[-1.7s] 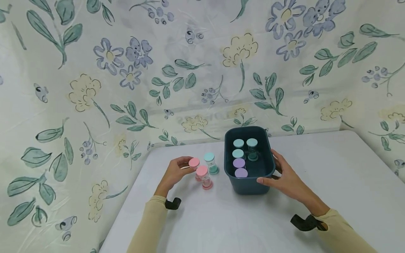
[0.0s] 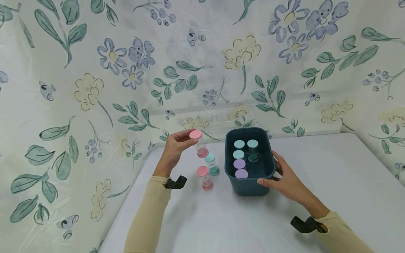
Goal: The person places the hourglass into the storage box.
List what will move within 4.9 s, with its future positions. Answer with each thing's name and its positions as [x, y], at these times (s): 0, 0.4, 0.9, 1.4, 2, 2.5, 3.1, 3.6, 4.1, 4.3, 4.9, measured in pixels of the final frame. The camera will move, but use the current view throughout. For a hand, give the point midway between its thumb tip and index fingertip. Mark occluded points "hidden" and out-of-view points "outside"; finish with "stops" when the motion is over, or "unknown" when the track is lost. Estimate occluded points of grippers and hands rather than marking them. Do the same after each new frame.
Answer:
pink hourglass: [199, 143] [206, 139] [222, 133] [236, 134] [249, 137] [254, 142] [256, 151] [255, 156] [255, 159] stops
left hand: [187, 135] [193, 130] [208, 124] [223, 124] [238, 128] [244, 133] [246, 143] [246, 148] [244, 152] [243, 152] [229, 129]

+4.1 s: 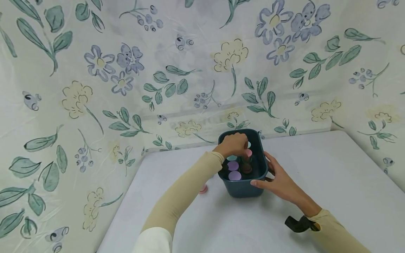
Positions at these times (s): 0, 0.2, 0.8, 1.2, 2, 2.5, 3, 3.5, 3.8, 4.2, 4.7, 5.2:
pink hourglass: [204, 190] [204, 190] [204, 190] [204, 190] [204, 190] [196, 182] [196, 183] [193, 175] [194, 166] [204, 147] [223, 137] [236, 142]
left hand: [237, 154] [236, 153] [220, 132] [195, 136] [188, 167] [189, 173] [189, 174] [186, 165] [186, 155] [196, 134] [214, 124] [229, 130]

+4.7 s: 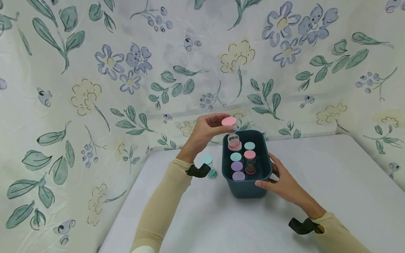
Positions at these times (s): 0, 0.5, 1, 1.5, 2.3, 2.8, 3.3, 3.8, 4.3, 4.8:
pink hourglass: [232, 134] [245, 141] [252, 151] [254, 155] [255, 165] [254, 167] [253, 170] stops
left hand: [221, 123] [235, 130] [245, 142] [247, 147] [247, 157] [246, 161] [244, 164] [245, 165] [239, 147] [210, 139]

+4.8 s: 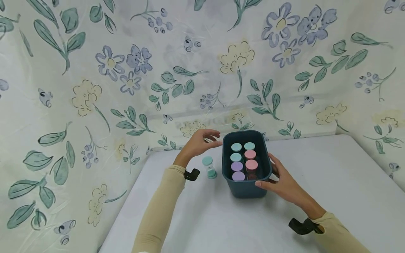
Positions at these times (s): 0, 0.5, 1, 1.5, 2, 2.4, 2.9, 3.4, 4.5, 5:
teal hourglass: [210, 167] [210, 167] [209, 167] [209, 166] [208, 160] [211, 151] [218, 144] [231, 148] [250, 160] [253, 162]
left hand: [210, 139] [199, 153] [199, 159] [199, 159] [198, 152] [201, 143] [207, 135] [222, 138] [243, 152] [246, 155]

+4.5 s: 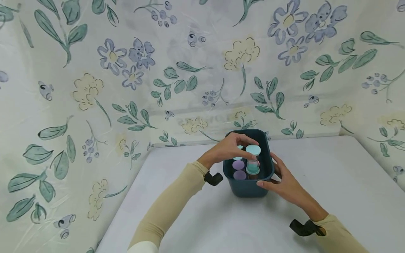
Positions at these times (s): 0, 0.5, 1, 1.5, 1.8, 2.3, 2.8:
teal hourglass: [253, 160] [255, 162] [257, 166] [257, 171] [256, 173] stops
left hand: [245, 152] [248, 154] [249, 160] [248, 166] [247, 170] [247, 174] [247, 175]

